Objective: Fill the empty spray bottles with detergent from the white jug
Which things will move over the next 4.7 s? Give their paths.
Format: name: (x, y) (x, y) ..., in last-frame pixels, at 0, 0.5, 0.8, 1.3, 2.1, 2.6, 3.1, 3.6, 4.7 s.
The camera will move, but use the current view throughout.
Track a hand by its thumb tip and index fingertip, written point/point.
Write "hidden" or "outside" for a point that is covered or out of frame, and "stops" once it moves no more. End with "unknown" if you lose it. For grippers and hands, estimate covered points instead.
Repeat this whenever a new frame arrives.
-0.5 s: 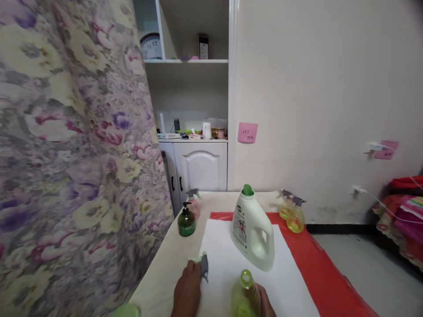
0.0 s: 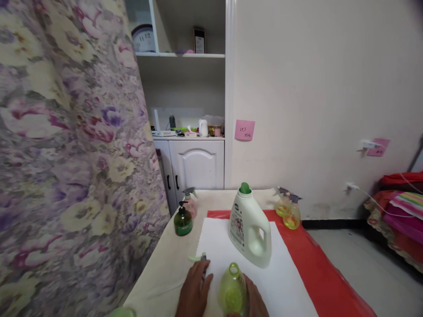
white detergent jug: (249, 227) (249, 227) (249, 227) (248, 229) (279, 258) (287, 282) (292, 281) (297, 279) (304, 274)
left hand: (209, 275)/(212, 264) (235, 275)/(234, 259) (237, 273)/(239, 265) unknown
right hand: (232, 315)/(240, 275) (262, 279)/(263, 261) (269, 237)/(269, 231) (262, 220)/(263, 241) (287, 242)/(299, 258) (301, 285)/(313, 287) (296, 281)/(308, 279) (291, 275)/(308, 272) (288, 273)/(305, 262)

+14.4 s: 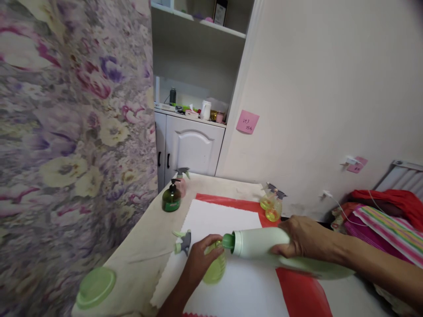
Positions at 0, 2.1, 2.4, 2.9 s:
white detergent jug: (286, 252) (227, 207) stops
gray and green spray trigger head with tube: (183, 242) (184, 242) (184, 242) (190, 228)
left hand: (222, 248)/(224, 242) (171, 247)/(178, 238) (170, 253)/(178, 243) (185, 238)/(186, 229)

